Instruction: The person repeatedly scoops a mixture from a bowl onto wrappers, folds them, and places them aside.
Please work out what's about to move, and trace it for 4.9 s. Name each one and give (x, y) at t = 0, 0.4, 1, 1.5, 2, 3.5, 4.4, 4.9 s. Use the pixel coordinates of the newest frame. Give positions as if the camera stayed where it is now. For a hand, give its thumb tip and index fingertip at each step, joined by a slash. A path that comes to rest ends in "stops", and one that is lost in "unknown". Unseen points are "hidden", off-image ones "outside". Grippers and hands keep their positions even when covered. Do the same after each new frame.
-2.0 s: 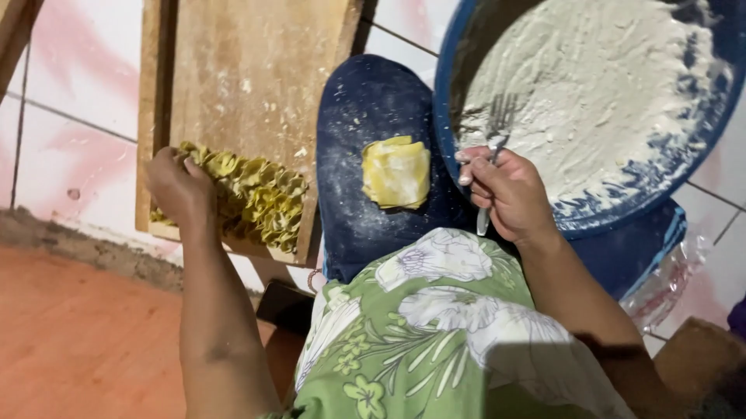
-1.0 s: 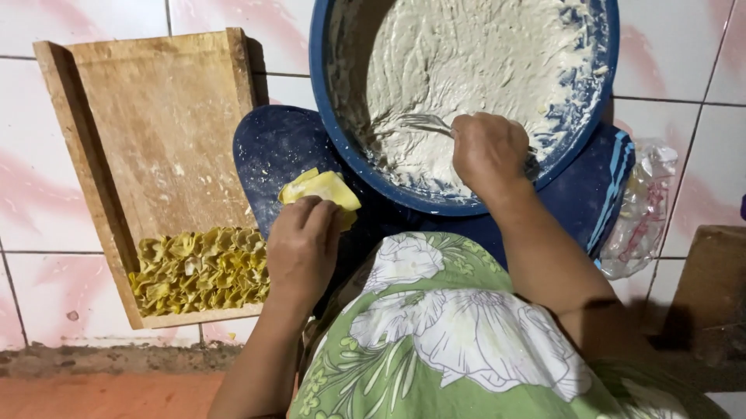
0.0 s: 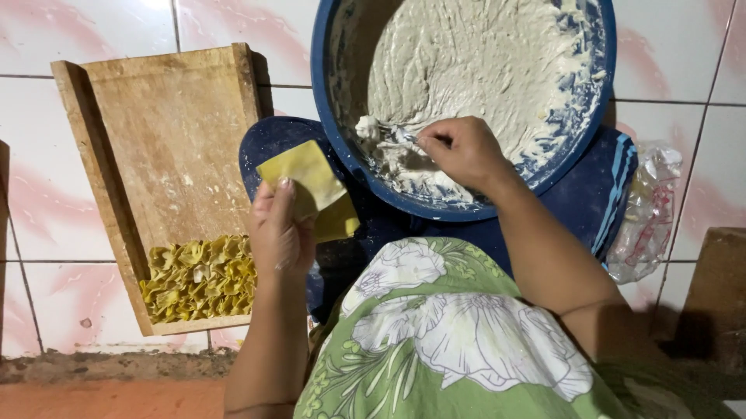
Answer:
metal fork: (406, 137) (389, 155) (377, 161) (383, 146) (405, 183) (411, 207) (395, 195) (420, 149)
yellow dumpling wrapper: (302, 178) (346, 150) (332, 155) (298, 149) (379, 179) (385, 196) (381, 198) (377, 185)
left hand: (287, 184)/(288, 179) (316, 155)/(331, 155) (298, 159)/(315, 147) (258, 155)/(278, 144) (351, 169)/(379, 167) (390, 197)/(388, 178) (370, 196)/(377, 182) (354, 188)/(364, 175)
right hand: (424, 144)/(415, 143) (412, 164)/(400, 159) (392, 170)/(388, 162) (405, 157)/(397, 149) (402, 184)/(402, 171) (387, 196)/(391, 194) (384, 189)/(377, 181) (399, 175)/(398, 173)

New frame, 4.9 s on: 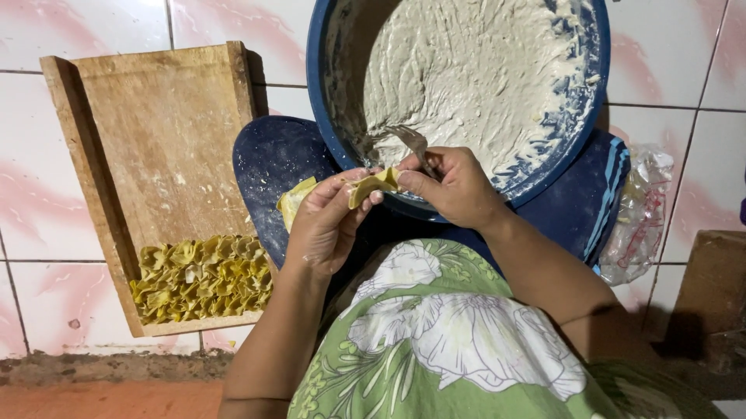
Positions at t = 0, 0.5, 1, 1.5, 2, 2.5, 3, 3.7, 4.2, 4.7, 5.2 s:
metal fork: (418, 149) (415, 152) (403, 145) (416, 156) (405, 155) (411, 133) (418, 128) (423, 131) (423, 134) (441, 132) (443, 118)
yellow dumpling wrapper: (374, 185) (378, 183) (397, 163) (413, 164) (377, 173) (193, 198) (146, 240) (163, 237) hidden hidden hidden
yellow dumpling wrapper: (296, 203) (296, 203) (296, 203) (296, 203) (296, 203) (296, 203) (296, 203) (296, 203) (296, 203) (336, 186) (313, 179)
left hand: (352, 187)/(362, 175) (369, 187)/(370, 173) (384, 179)/(388, 152) (408, 192)/(407, 155) (379, 181)/(372, 137) (203, 192)/(191, 183) (145, 239)/(138, 240) (159, 243)/(158, 244) (183, 223)/(171, 222) (360, 209)/(357, 203) (307, 184)/(314, 185)
right hand: (397, 175)/(396, 173) (395, 177)/(396, 175) (390, 176)/(400, 172) (423, 164)/(424, 183) (398, 171)/(398, 167) (401, 146)/(394, 142) (406, 146)/(402, 144) (410, 147)/(408, 147) (408, 150)/(406, 146) (424, 150)/(423, 147) (438, 143)/(436, 126)

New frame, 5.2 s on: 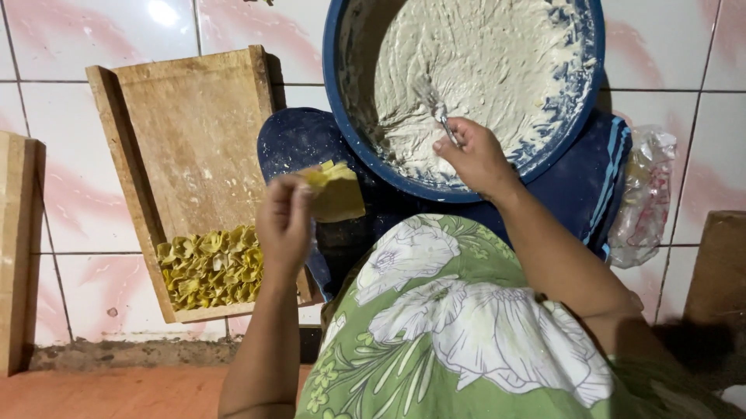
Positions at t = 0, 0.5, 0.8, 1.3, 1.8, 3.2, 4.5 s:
metal fork: (442, 118) (458, 120) (461, 93) (441, 106) (437, 103) (453, 121) (420, 139)
yellow dumpling wrapper: (312, 179) (338, 171) (339, 169) (335, 170) (343, 154) (331, 147) (337, 139)
left hand: (309, 185)/(316, 186) (331, 167)/(335, 157) (329, 168)/(341, 158) (326, 167)/(331, 154) (325, 164)/(332, 152) (298, 155)/(316, 150) (306, 144)/(327, 137)
right hand: (437, 143)/(435, 126) (479, 119)/(475, 124) (492, 93)/(490, 104) (461, 108)/(455, 108) (456, 120)/(448, 115) (471, 134)/(476, 142) (435, 148)/(430, 143)

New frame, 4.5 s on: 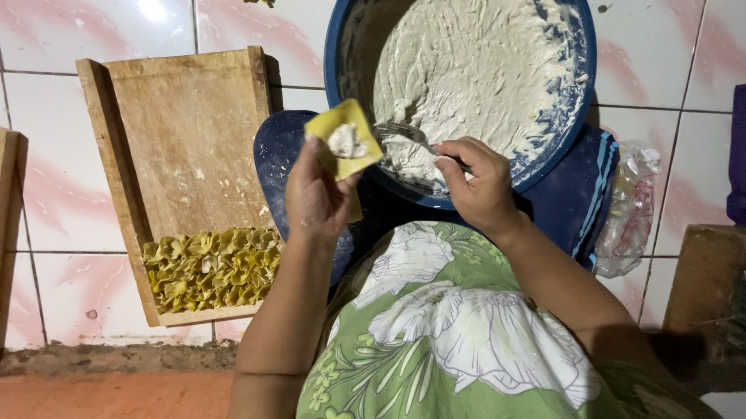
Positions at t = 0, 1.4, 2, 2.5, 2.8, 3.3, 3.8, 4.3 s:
metal fork: (424, 143) (441, 175) (431, 185) (423, 182) (451, 145) (452, 145) (423, 153) (403, 162)
yellow dumpling wrapper: (344, 140) (402, 179) (404, 183) (402, 188) (402, 182) (409, 183) (405, 172) (394, 179)
left hand: (311, 145)/(331, 138) (392, 181)/(403, 160) (397, 182)/(401, 166) (400, 185)/(403, 167) (380, 185)/(388, 169) (391, 187)/(395, 173) (394, 184)/(396, 159) (390, 191)/(387, 157)
right hand: (438, 153)/(433, 148) (421, 172)/(412, 163) (432, 176)/(405, 184) (425, 170)/(402, 176) (431, 168)/(432, 158) (420, 167)/(420, 167) (401, 188)/(409, 167) (396, 175)/(402, 181)

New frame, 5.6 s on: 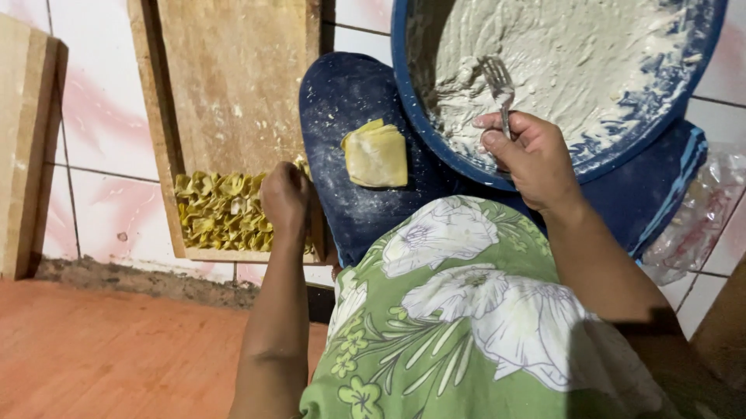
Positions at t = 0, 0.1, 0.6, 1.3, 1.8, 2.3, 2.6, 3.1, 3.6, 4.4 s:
metal fork: (505, 107) (508, 105) (497, 123) (499, 121) (494, 125) (471, 118) (481, 116) (453, 130) (457, 132) (506, 119)
yellow dumpling wrapper: (375, 156) (375, 156) (387, 153) (335, 135) (383, 142) (386, 140) (408, 125) (418, 123) (408, 119) (400, 113)
left hand: (301, 176)/(295, 178) (299, 173)/(293, 167) (397, 183)/(398, 173) (297, 143)/(305, 136) (369, 154)/(359, 133) (363, 155)/(364, 142) (370, 128)/(380, 131) (374, 128)/(390, 132) (364, 115)/(380, 111) (347, 119)/(365, 144)
right hand: (486, 140)/(483, 123) (497, 133)/(496, 116) (517, 137)/(510, 129) (510, 143)/(507, 129) (510, 133)/(504, 141) (486, 127)/(479, 122) (496, 135)/(489, 127) (472, 139)/(472, 139) (475, 138)/(474, 140) (519, 132)/(520, 139)

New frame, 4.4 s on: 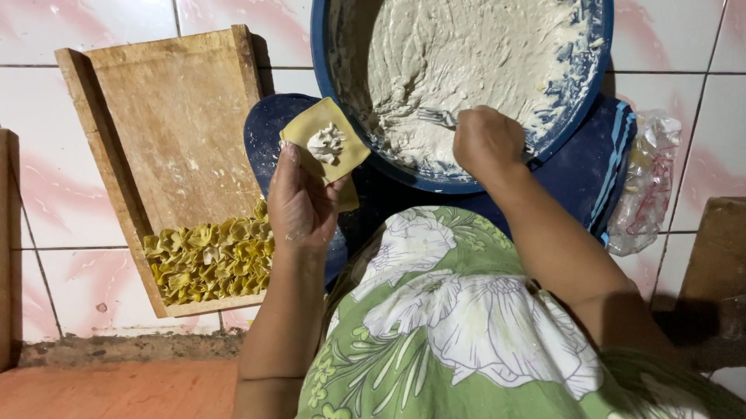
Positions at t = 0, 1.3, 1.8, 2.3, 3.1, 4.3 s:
metal fork: (450, 121) (405, 139) (401, 166) (409, 167) (429, 179) (431, 141)
yellow dumpling wrapper: (325, 141) (311, 138) (380, 162) (380, 188) (393, 181) (385, 181)
left hand: (288, 152)/(310, 172) (278, 143)/(298, 133) (345, 139)/(377, 154) (367, 163)/(396, 185) (383, 177)/(393, 155) (365, 181)/(374, 167)
right hand: (464, 131)/(467, 137) (421, 145)/(417, 144) (399, 159)/(404, 161) (396, 175)/(404, 156) (399, 171)/(404, 167) (418, 172)/(418, 159)

